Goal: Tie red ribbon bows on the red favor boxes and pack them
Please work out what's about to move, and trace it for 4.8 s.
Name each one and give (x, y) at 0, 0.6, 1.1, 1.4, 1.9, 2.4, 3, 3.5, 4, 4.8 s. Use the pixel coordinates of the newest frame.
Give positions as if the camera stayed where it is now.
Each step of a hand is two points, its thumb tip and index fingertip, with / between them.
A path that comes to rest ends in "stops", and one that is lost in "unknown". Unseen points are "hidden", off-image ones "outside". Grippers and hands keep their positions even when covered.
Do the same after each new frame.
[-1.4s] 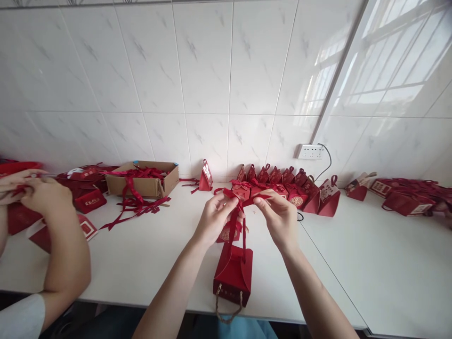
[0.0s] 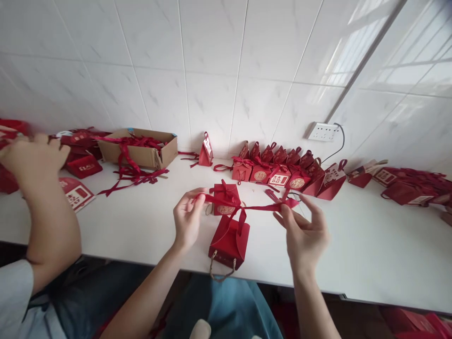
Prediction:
red favor box with rope handles and ribbon: (230, 241) (229, 244) (231, 251) (231, 250) (231, 252) (229, 249) (229, 252) (231, 254) stops
left hand: (208, 195)/(208, 195) (209, 228)/(208, 230) (216, 243)/(205, 253) (215, 241)/(203, 254) (214, 244)/(205, 257) (217, 241)/(213, 251) (218, 241)/(223, 243) (229, 229)/(235, 236) (233, 225)/(232, 227) (233, 244)/(234, 245)
right hand: (278, 203)/(288, 194) (270, 245)/(270, 247) (248, 238)/(253, 252) (255, 235)/(259, 254) (256, 245)/(260, 260) (233, 236)/(230, 241) (232, 237)/(232, 233) (233, 240)/(234, 230) (234, 235)/(241, 229) (234, 236)/(236, 233)

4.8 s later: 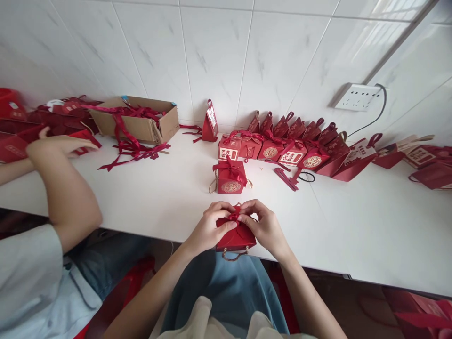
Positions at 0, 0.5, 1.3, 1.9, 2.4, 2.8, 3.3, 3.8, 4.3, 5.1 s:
left hand: (236, 222)/(237, 223) (233, 212)/(237, 224) (220, 222)/(221, 226) (222, 225)/(219, 233) (217, 219)/(217, 228) (217, 222)/(215, 231) (225, 227)/(219, 234) (221, 221)/(214, 234) (229, 243)/(222, 219) (221, 220)/(218, 200)
right hand: (238, 215)/(240, 211) (240, 227)/(238, 223) (267, 225)/(252, 225) (245, 227)/(255, 243) (254, 223)/(261, 237) (260, 224)/(264, 238) (253, 232)/(261, 243) (258, 223)/(263, 239) (275, 217)/(265, 218) (229, 258)/(252, 210)

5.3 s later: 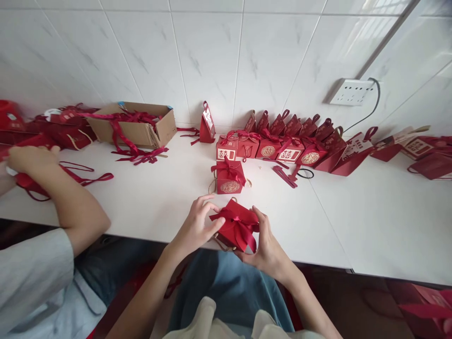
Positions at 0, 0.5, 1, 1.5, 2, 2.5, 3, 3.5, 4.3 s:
left hand: (221, 217)/(219, 212) (216, 210)/(214, 216) (223, 253)/(231, 249) (232, 213)/(236, 213) (235, 221)/(240, 215) (235, 218)/(237, 218) (234, 217)/(235, 220) (235, 218)/(237, 218) (227, 207)/(224, 204)
right hand: (237, 248)/(251, 206) (242, 247)/(249, 206) (251, 241)/(252, 203) (252, 217)/(257, 231) (248, 247)/(250, 261) (224, 249)/(226, 269) (222, 266)/(233, 279) (257, 226)/(259, 240) (257, 198)/(265, 213)

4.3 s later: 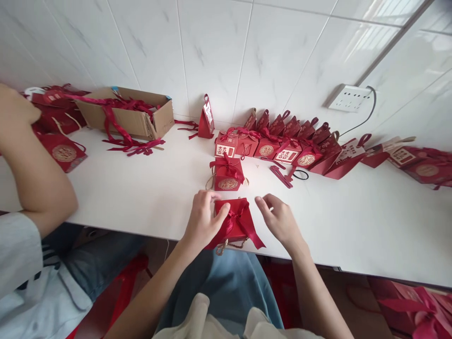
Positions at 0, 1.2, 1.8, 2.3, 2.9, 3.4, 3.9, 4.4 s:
red favor box with rope handles and ribbon: (233, 222) (234, 221) (233, 223) (253, 219) (301, 233) (431, 272) outside outside
left hand: (227, 205)/(223, 202) (220, 208)/(218, 219) (221, 208)/(218, 210) (251, 236)/(259, 241) (301, 254)/(310, 263) (307, 218)/(304, 221) (307, 208)/(302, 209) (310, 215)/(305, 215)
right hand: (256, 198)/(263, 212) (255, 211)/(255, 222) (241, 242)/(250, 195) (252, 238)/(278, 195) (291, 249)/(346, 211) (418, 290)/outside outside unknown

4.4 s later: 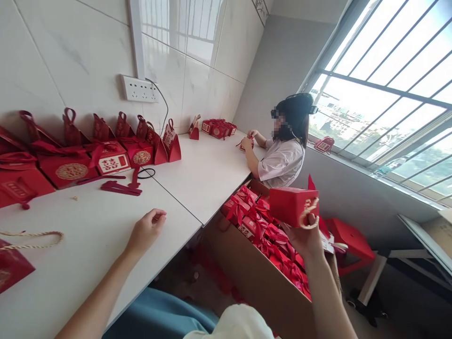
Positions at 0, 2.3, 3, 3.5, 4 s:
red favor box with gold emblem and rope handles: (11, 266) (11, 266) (124, 232) (174, 167) (174, 167)
red favor box with gold emblem and bow: hidden hidden hidden outside (6, 231)
left hand: (165, 216)/(165, 217) (173, 223)/(171, 218) (165, 259)/(167, 253) (166, 249)/(164, 251) (142, 260)/(153, 250)
right hand: (307, 211)/(293, 203) (189, 227)/(190, 208) (150, 232)/(149, 209) unknown

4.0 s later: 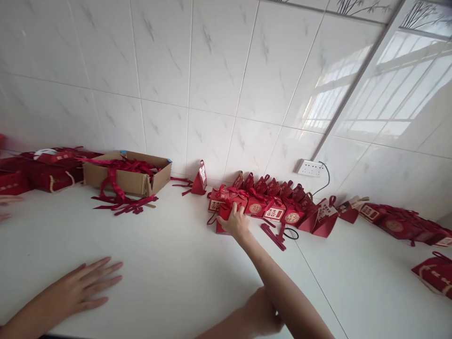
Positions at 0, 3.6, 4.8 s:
triangular red favor box with white panel: (200, 180) (189, 231) (195, 233)
red favor box with gold lettering and bow: hidden (161, 265) (237, 332)
right hand: (220, 213)/(232, 205) (210, 267)/(202, 243) (261, 285)/(255, 296)

